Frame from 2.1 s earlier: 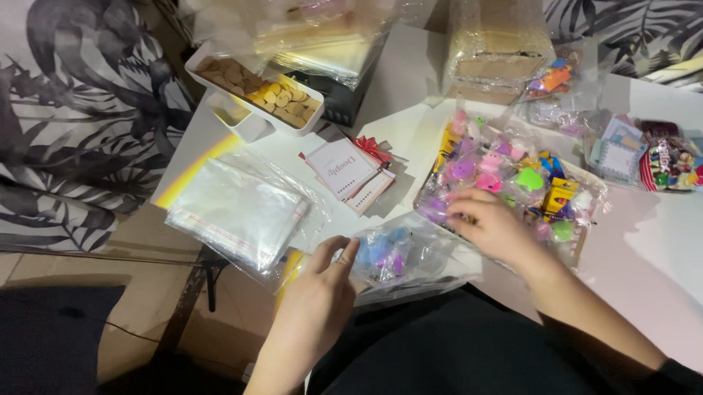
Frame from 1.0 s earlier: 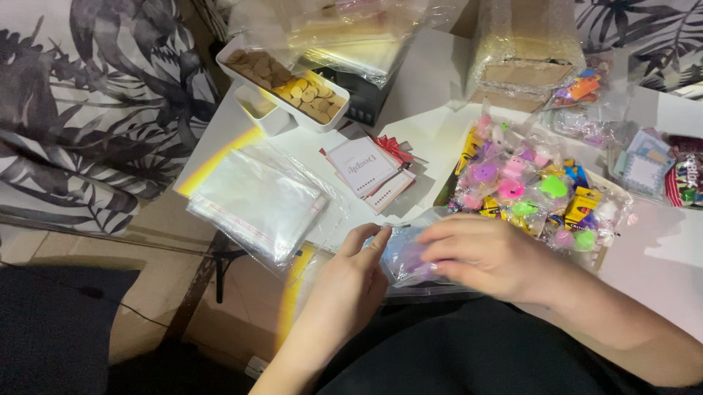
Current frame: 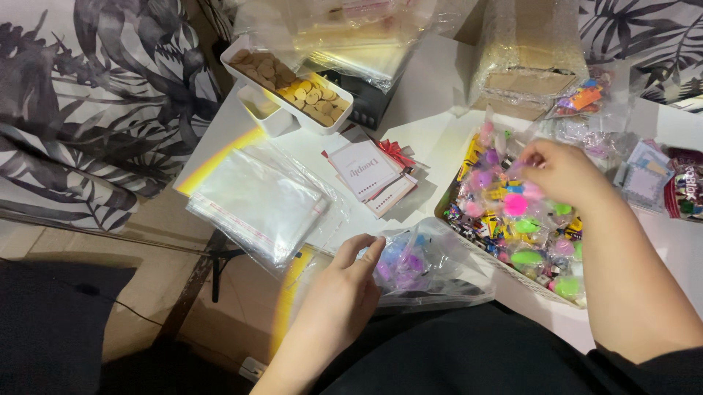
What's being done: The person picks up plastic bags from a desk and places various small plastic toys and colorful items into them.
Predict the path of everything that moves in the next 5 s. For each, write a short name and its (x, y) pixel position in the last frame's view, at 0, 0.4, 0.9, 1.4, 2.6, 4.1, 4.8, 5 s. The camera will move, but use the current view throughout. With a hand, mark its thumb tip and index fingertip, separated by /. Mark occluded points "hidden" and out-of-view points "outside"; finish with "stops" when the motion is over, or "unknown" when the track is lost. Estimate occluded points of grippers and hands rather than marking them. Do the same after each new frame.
clear plastic bag of toys: (423, 263) (418, 265) (415, 255) (408, 256) (417, 255) (408, 256) stops
wrapped round purple squishy toy: (481, 179) (493, 178) (448, 226) (398, 258) (398, 258) (398, 258) hidden hidden
wrapped small lilac squishy toy: hidden hidden hidden (482, 167) (529, 164) (522, 163) (487, 220) (444, 214)
left hand: (366, 283)/(384, 240) (365, 287)/(382, 242) (373, 256)/(381, 215) (359, 264)/(378, 226) (360, 276)/(388, 253) (348, 281)/(371, 246) (367, 269)/(384, 224) (367, 265)/(381, 219)
right hand: (515, 171)/(518, 168) (497, 181)/(493, 180) (462, 231)/(445, 220) (483, 169)/(474, 149) (545, 152)/(540, 148) (523, 169)/(530, 174) (464, 232)/(451, 211) (419, 220)/(419, 200)

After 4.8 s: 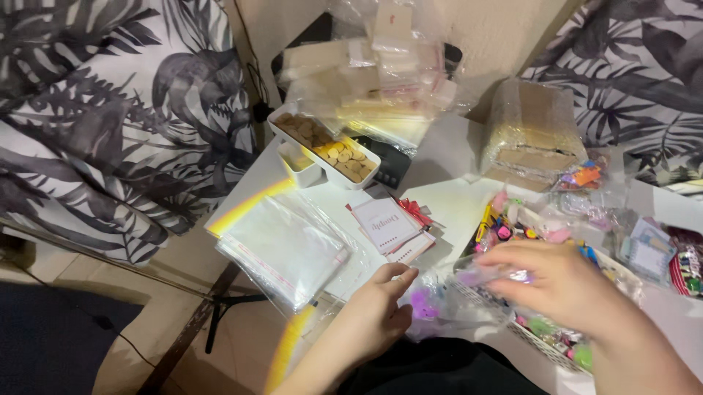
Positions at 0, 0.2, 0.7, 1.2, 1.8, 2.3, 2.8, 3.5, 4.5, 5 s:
clear plastic bag of toys: (445, 307) (440, 306) (434, 300) (450, 293) (444, 297) (452, 301) (445, 300) (451, 304) (460, 301) (465, 300)
wrapped small lilac squishy toy: (514, 276) (477, 266) hidden hidden hidden hidden hidden hidden hidden hidden
wrapped pale purple squishy toy: hidden hidden hidden hidden hidden (579, 294) (579, 294) hidden (626, 292) (594, 287)
left hand: (399, 316)/(416, 273) (400, 312)/(414, 269) (402, 309)/(415, 272) (427, 324)/(412, 325) (420, 330)/(418, 296) (435, 333)/(424, 334) (436, 335)/(425, 333) (438, 336)/(430, 334) (445, 332)/(440, 325) (449, 333)/(442, 329)
right hand: (492, 286)/(479, 265) (454, 270)/(454, 252) (530, 264)/(522, 241) (632, 301)/(626, 289) (549, 270)/(550, 249) (584, 274)/(592, 249) (563, 267)/(569, 261) (541, 281)/(556, 271) (646, 298)/(636, 286) (598, 284)/(593, 279)

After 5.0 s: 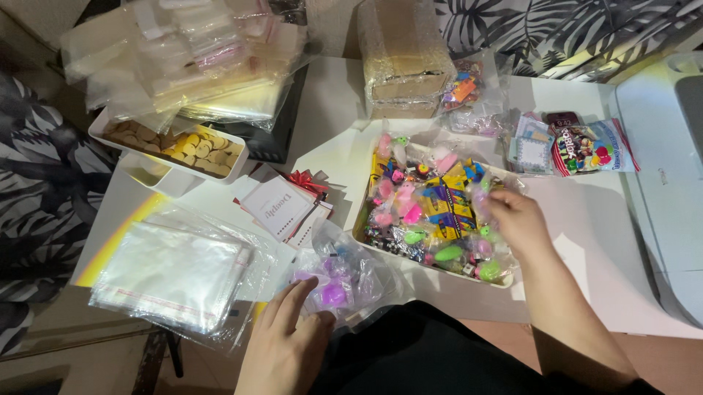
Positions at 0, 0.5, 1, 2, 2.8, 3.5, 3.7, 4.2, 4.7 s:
clear plastic bag of toys: (343, 280) (342, 281) (344, 279) (301, 304) (281, 294) (336, 274) (344, 276) (366, 283) (378, 283)
wrapped pale purple squishy toy: (482, 204) (519, 202) (480, 250) (330, 278) hidden hidden hidden hidden hidden
wrapped pink squishy toy: hidden hidden hidden hidden hidden hidden hidden (511, 192) (511, 235)
left hand: (332, 322)/(324, 321) (329, 321)/(324, 321) (335, 319)/(330, 320) (313, 350)/(292, 327) (283, 326)/(204, 268) (333, 284)/(321, 264) (324, 292)/(307, 264) (339, 294)/(323, 270) (345, 302)/(346, 280)
right hand: (484, 200)/(481, 196) (527, 195)/(524, 184) (474, 248)/(480, 250) (336, 279)/(351, 276) (347, 262)/(341, 262) (492, 192)/(489, 179) (523, 190)/(524, 192) (522, 184)/(520, 185) (515, 229)/(500, 234)

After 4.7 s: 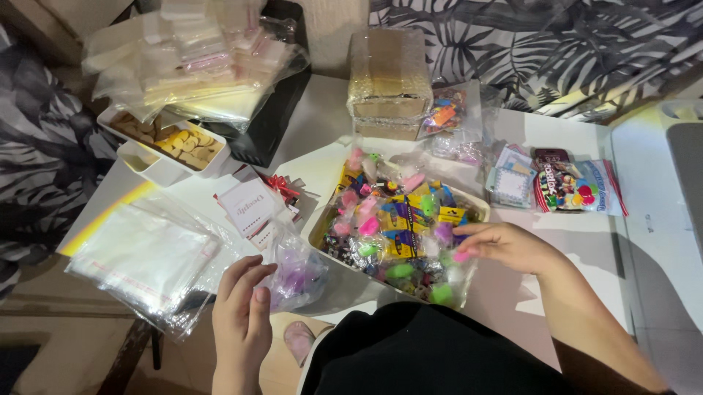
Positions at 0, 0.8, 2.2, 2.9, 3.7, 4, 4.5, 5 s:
clear plastic bag of toys: (292, 272) (292, 281) (278, 292) stops
wrapped violet squishy toy: (444, 233) (455, 198) hidden hidden hidden hidden hidden hidden
wrapped pink squishy toy: (461, 256) (457, 259) (457, 259) (457, 259) (457, 259) (442, 215) (444, 222) (444, 222)
wrapped round green squishy toy: (442, 293) (442, 293) (442, 293) (442, 293) (449, 278) (464, 220) (444, 278) (418, 301)
left hand: (259, 286)/(275, 270) (277, 258)/(269, 264) (235, 232)/(236, 230) (228, 262)/(208, 249) (253, 315)/(225, 274) (234, 340)/(244, 293) (253, 332)/(242, 299) (244, 330)/(225, 290)
right hand: (469, 251)/(455, 255) (448, 210)/(459, 191) (377, 244)/(373, 240) (462, 309)/(454, 277) (464, 271)/(464, 264) (482, 223)/(485, 223) (456, 272)/(457, 271) (425, 293)/(406, 255)

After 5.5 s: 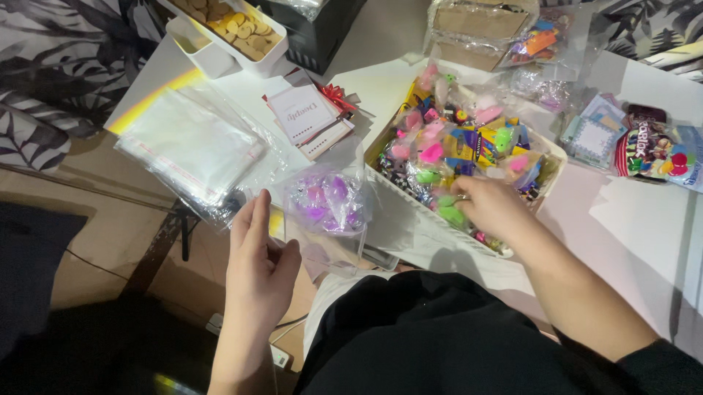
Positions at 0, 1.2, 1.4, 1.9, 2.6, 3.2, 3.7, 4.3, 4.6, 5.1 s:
clear plastic bag of toys: (327, 203) (317, 200) (314, 198) (295, 184) (307, 184) (291, 200) (288, 204) (290, 204) (290, 201) (298, 194)
wrapped round green squishy toy: (447, 203) (324, 229) (324, 229) (324, 229) (324, 229) (324, 229) (324, 229) (324, 229) (324, 229) hidden
wrapped oblong green squishy toy: (453, 216) (323, 212) (323, 212) (323, 212) (323, 212) (323, 212) (323, 212) (323, 212) (323, 212) hidden
wrapped green animal squishy toy: (502, 139) (502, 139) (503, 133) (480, 169) hidden hidden hidden hidden hidden hidden
wrapped bright green squishy toy: hidden hidden hidden hidden hidden hidden hidden (389, 154) (392, 113) (319, 157)
left hand: (288, 248)/(261, 189) (293, 241)/(267, 171) (289, 245)/(275, 176) (245, 215)/(258, 181) (240, 200)/(273, 174) (214, 218)/(246, 190) (215, 227)/(248, 193) (225, 218)/(253, 191) (224, 213)/(251, 216) (241, 194)/(270, 174)
right hand: (457, 206)/(451, 200) (378, 176)/(372, 146) (504, 137)/(496, 102) (477, 169)/(484, 161) (440, 193)/(434, 172) (391, 167)/(377, 163) (384, 156)/(385, 159) (381, 141)/(380, 146) (411, 124)/(409, 116) (290, 172)/(294, 142)

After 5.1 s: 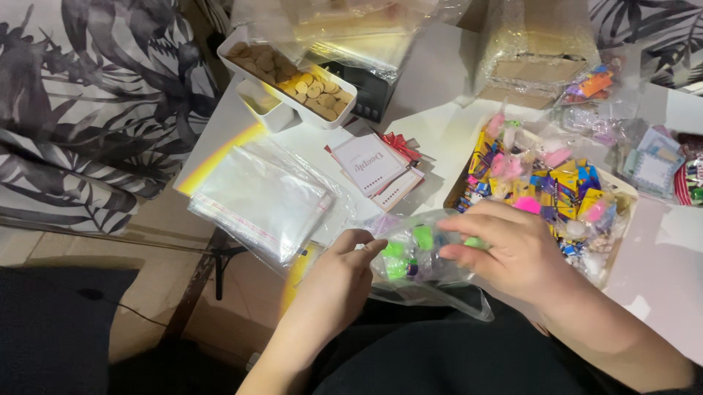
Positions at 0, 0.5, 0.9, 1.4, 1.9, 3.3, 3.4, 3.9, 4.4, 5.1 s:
clear plastic bag of toys: (420, 263) (414, 261) (406, 248) (431, 266) (439, 258) (438, 265) (435, 265) (441, 255) (445, 250) (439, 257)
wrapped bright green squishy toy: (475, 242) (412, 256) hidden hidden hidden hidden hidden hidden hidden hidden
wrapped small green squishy toy: (513, 125) (513, 125) (513, 125) (513, 125) (513, 125) (513, 125) (513, 125) (511, 125) (558, 109) hidden
left hand: (360, 266)/(386, 244) (378, 283)/(401, 254) (397, 293)/(423, 261) (381, 291)/(405, 258) (387, 279)/(409, 248) (377, 282)/(395, 247) (371, 284)/(391, 247) (379, 275)/(395, 240) (379, 265)/(394, 235) (377, 261)/(392, 244)
right hand: (444, 257)/(441, 226) (436, 276)/(428, 270) (433, 293)/(431, 288) (458, 273)/(442, 266) (526, 250)/(511, 234) (532, 173)/(530, 153) (543, 154)/(542, 141) (519, 142)/(506, 119) (548, 118)/(547, 120) (546, 220)/(535, 195)

